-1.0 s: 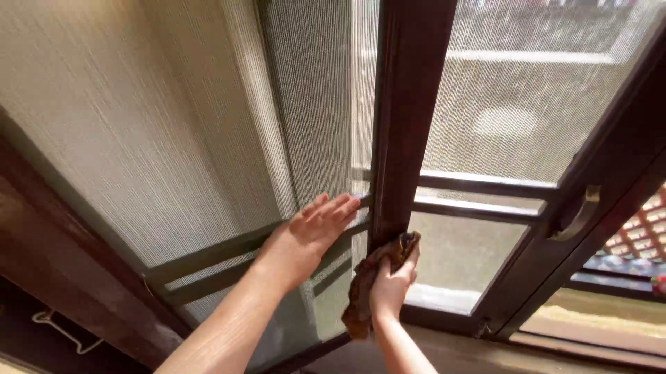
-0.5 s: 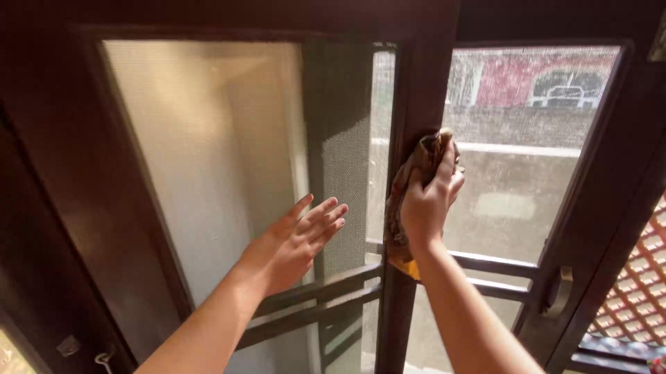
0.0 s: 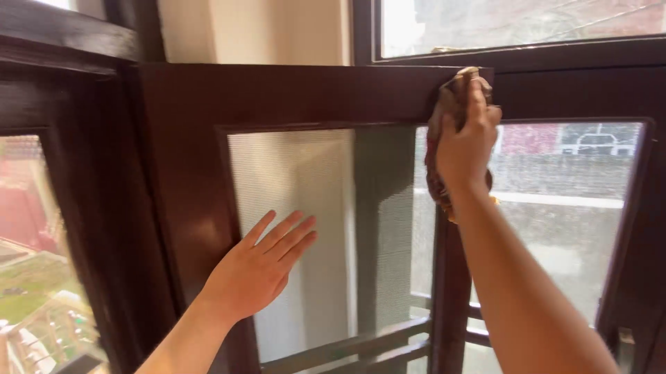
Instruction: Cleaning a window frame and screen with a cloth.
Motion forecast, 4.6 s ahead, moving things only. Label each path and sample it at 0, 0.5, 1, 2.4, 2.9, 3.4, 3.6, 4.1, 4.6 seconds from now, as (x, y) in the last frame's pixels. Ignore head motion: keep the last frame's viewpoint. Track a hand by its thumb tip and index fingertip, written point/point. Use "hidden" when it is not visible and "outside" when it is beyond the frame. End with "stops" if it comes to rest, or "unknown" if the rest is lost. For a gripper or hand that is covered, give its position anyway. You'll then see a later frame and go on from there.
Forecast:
brown cleaning cloth: (450, 135) (293, 191) (370, 218) (266, 335) outside outside outside outside outside
left hand: (288, 269)/(312, 232) (233, 238)/(213, 197) (219, 241)/(212, 203) (244, 366)/(250, 329) outside/(271, 353) outside/(265, 353) outside/(262, 354) outside/(266, 357) outside/(264, 361)
right hand: (449, 118)/(477, 79) (303, 190)/(278, 150) (368, 206)/(386, 173) (277, 342)/(280, 310) outside/(433, 373) unknown

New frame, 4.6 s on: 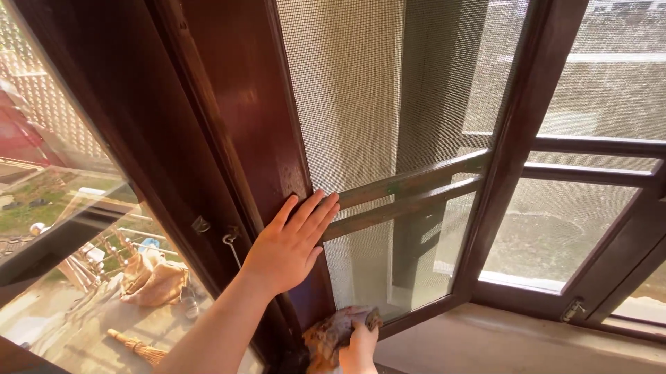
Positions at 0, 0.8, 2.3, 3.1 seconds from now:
brown cleaning cloth: (335, 335) (361, 315) (255, 232) outside
left hand: (321, 248)/(336, 204) (317, 243)/(332, 203) (227, 208)/(206, 197) outside
right hand: (356, 317)/(371, 319) (378, 300)/(406, 292) (268, 204)/(268, 142) (104, 320)/outside

